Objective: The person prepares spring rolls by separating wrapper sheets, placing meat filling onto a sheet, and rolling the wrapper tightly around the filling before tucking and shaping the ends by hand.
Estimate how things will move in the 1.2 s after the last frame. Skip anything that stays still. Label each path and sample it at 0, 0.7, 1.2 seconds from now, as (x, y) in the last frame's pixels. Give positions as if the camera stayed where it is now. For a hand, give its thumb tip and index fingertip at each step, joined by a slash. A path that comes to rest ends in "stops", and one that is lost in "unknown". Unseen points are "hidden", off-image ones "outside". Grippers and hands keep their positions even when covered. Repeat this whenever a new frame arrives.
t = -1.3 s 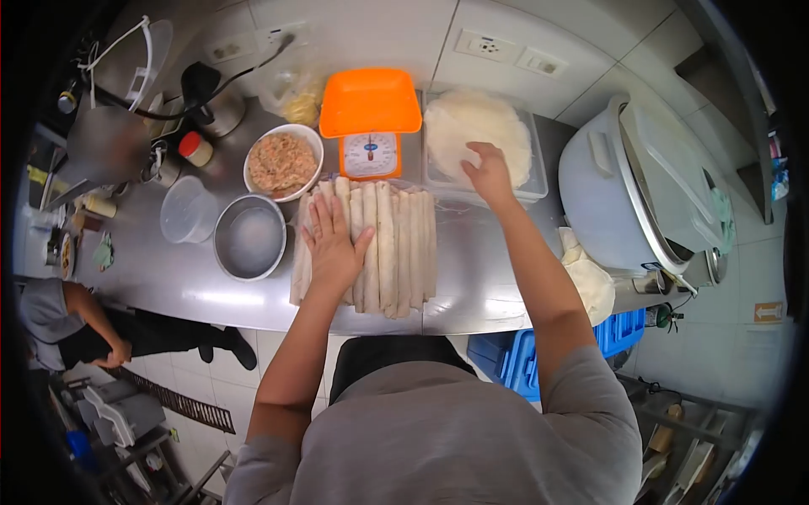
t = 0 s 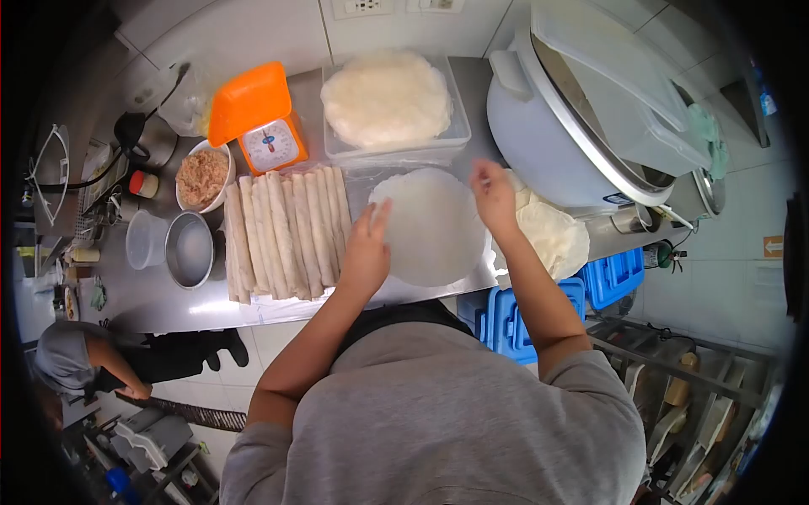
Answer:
round white spring roll wrapper sheet: (427, 227) (410, 240) (410, 240)
left hand: (390, 244)/(386, 204) (337, 304)/(330, 272) (214, 356)/(198, 339)
right hand: (470, 179)/(475, 162) (414, 206)/(415, 190) (224, 195)/(206, 189)

